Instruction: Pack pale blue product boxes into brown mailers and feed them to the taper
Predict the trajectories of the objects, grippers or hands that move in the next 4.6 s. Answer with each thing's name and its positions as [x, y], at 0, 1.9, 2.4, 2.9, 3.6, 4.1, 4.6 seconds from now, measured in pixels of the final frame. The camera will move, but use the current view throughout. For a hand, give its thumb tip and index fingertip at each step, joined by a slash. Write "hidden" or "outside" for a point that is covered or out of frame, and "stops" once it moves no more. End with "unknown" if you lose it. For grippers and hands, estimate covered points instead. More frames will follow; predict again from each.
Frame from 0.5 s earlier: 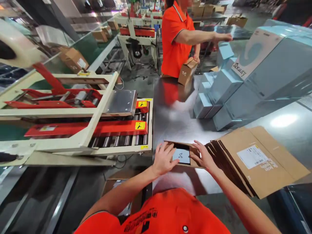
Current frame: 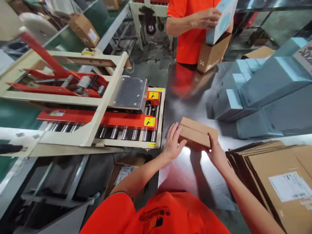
brown cardboard mailer: [285, 185] [184, 145] [187, 154] [184, 144] [186, 150] [188, 154] [198, 155]
pale blue product box: [268, 81] [268, 81] [268, 81] [268, 81] [251, 86] [190, 155] [199, 157]
right hand: [202, 147]/[207, 133] [204, 174]/[216, 147] [219, 177]/[209, 167] [197, 166]/[197, 167] [260, 82]/[259, 76] [212, 186]/[221, 160] [209, 165]/[207, 148]

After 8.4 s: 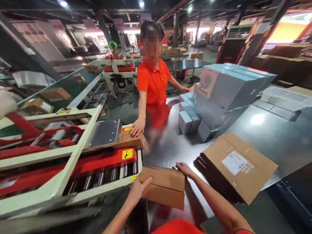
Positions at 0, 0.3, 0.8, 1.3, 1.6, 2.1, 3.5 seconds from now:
brown cardboard mailer: [163, 187] [157, 150] [161, 162] [160, 168] [166, 164] [167, 161] hidden
pale blue product box: [194, 120] [194, 120] [192, 114] [174, 159] [171, 168] hidden hidden
brown cardboard mailer: [239, 165] [239, 165] [239, 165] [239, 165] [239, 165] [239, 165] [199, 178]
left hand: [152, 175]/[151, 171] [141, 167]/[142, 160] [140, 159]/[141, 156] [145, 157]/[148, 157] [157, 163]/[158, 167] [164, 155]/[159, 144] [173, 162]/[178, 160]
right hand: [173, 157]/[175, 164] [164, 154]/[166, 155] [172, 108]/[176, 106] [184, 157]/[179, 139] [182, 162]/[180, 146] [180, 176]/[178, 160] [197, 135]/[201, 132]

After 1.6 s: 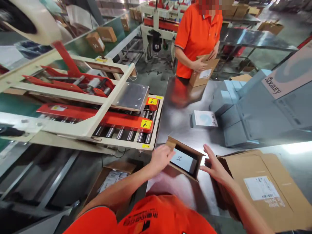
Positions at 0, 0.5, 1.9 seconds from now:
brown cardboard mailer: [266, 190] [266, 190] [208, 184]
left hand: [173, 151]/[172, 155] [182, 146]/[179, 132] [189, 157]/[194, 158]
right hand: [199, 162]/[202, 145] [189, 173]/[193, 156] [228, 143]/[234, 140]

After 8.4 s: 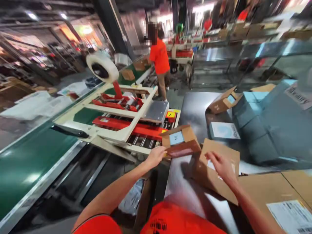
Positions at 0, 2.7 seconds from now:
brown cardboard mailer: [180, 142] [196, 136]
left hand: [165, 155]/[167, 158] [191, 145]/[193, 134]

